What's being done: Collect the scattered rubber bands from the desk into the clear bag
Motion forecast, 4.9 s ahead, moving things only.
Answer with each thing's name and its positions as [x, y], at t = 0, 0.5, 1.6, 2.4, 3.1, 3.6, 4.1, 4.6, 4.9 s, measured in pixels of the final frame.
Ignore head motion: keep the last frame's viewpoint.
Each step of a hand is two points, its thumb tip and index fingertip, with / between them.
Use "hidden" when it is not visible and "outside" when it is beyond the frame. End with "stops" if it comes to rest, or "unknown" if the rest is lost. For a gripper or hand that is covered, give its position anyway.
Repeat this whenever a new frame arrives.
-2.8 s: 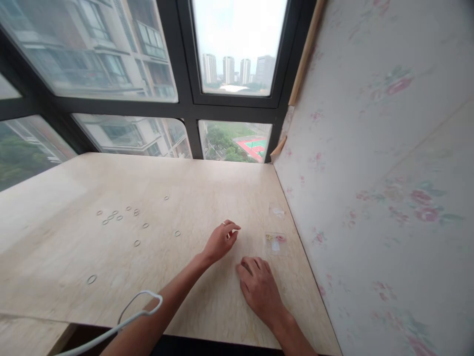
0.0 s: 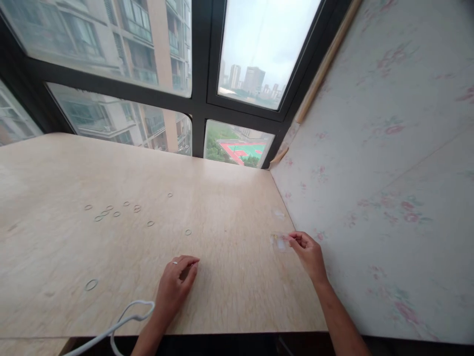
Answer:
small rubber band: [138, 211] [138, 211] hidden [192, 201] [284, 240] hidden hidden hidden hidden
left hand: [196, 264]/[198, 263] [196, 262]/[198, 262] [138, 209]/[138, 214] [192, 201]/[191, 204] [280, 242]/[281, 246] [259, 236]/[261, 234] [208, 260]/[213, 257] [202, 274]/[209, 269] [197, 271]/[202, 268]
right hand: [287, 237]/[286, 238] [277, 258]/[270, 257] [266, 272]/[262, 270] [267, 268]/[261, 270] [270, 270]/[263, 270] [269, 268]/[263, 271] [259, 261]/[255, 263] [164, 226]/[157, 223] [141, 213]/[137, 212]

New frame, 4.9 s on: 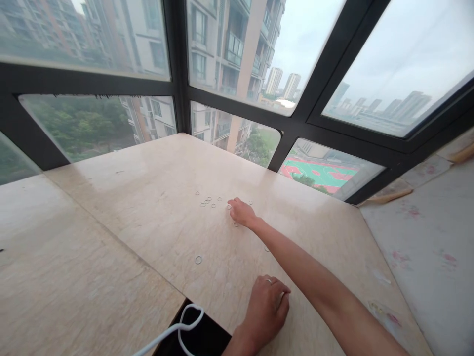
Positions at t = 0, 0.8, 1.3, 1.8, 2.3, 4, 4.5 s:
small rubber band: [228, 206] [241, 217] [280, 245] [335, 290] [403, 329] hidden hidden
left hand: [284, 297]/[290, 297] [284, 294]/[291, 294] [285, 291]/[290, 293] [288, 288]/[290, 288] [293, 289]/[291, 287] [209, 199]/[210, 198] [210, 199]/[212, 198]
right hand: [232, 210]/[228, 207] [241, 218]/[241, 219] [283, 242]/[283, 244] [346, 293]/[340, 291] [417, 341]/[409, 339] unknown

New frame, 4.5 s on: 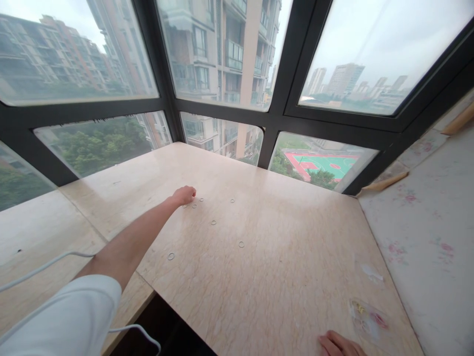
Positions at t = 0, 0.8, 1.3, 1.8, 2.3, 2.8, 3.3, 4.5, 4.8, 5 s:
small rubber band: hidden [246, 209] [364, 300] [371, 310] hidden hidden hidden hidden hidden hidden
small rubber band: [201, 199] [201, 199] [201, 199] [201, 199] [201, 199] [201, 199] [201, 199] [217, 212] [229, 220] [239, 233]
left hand: [191, 200]/[194, 199] [246, 210]/[246, 208] [360, 301]/[360, 297] [364, 308]/[367, 308] [270, 283]/[275, 281] [238, 294]/[247, 281] [236, 295]/[244, 283] [240, 300]/[245, 292] [236, 299]/[245, 296] [235, 296]/[245, 295]

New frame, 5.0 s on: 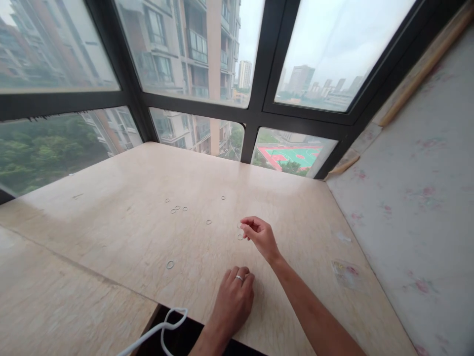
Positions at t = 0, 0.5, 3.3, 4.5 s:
small rubber band: [240, 226] [338, 269] hidden hidden
small rubber band: [167, 200] [167, 200] [199, 197] [350, 262]
left hand: [244, 285]/[254, 282] [251, 283]/[257, 280] [198, 196]/[199, 199] [349, 263]/[349, 268]
right hand: [242, 224]/[241, 223] [338, 269]/[337, 271] [313, 315]/[310, 302] [323, 314]/[313, 305]

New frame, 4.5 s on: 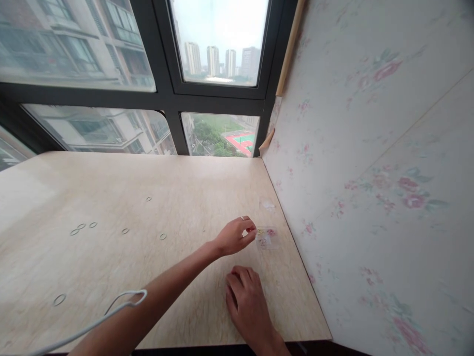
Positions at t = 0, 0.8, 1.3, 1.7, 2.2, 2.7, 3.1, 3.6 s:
small rubber band: [163, 236] [163, 236] [163, 236] [163, 236] [168, 240] [174, 244] [204, 247] [286, 247]
left hand: [255, 232]/[256, 236] [263, 239]/[269, 236] [199, 251]/[201, 253] [171, 292]/[173, 287] [164, 299]/[170, 298] [160, 297]/[167, 298] [159, 294]/[168, 291] [163, 290]/[169, 286]
right hand: [233, 286]/[224, 282] [233, 288]/[224, 284] [232, 286]/[224, 281] [206, 276]/[205, 273] [160, 239]/[158, 239] [175, 241]/[175, 245] [202, 246]/[205, 247] [286, 240]/[290, 238]

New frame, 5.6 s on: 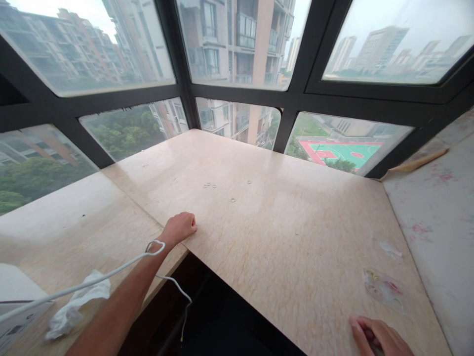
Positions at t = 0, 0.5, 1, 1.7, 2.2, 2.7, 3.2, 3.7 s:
dark green rubber band: hidden [245, 229] [398, 291] hidden hidden hidden hidden hidden
small rubber band: [233, 200] [233, 200] [233, 200] [233, 200] [233, 200] [233, 200] [251, 197] [274, 194]
left hand: [192, 226]/[192, 229] [249, 229]/[245, 231] [395, 289]/[404, 292] [316, 237]/[321, 231] [269, 223]/[269, 219] [265, 225]/[269, 215] [262, 224]/[267, 214] [261, 220]/[267, 219]

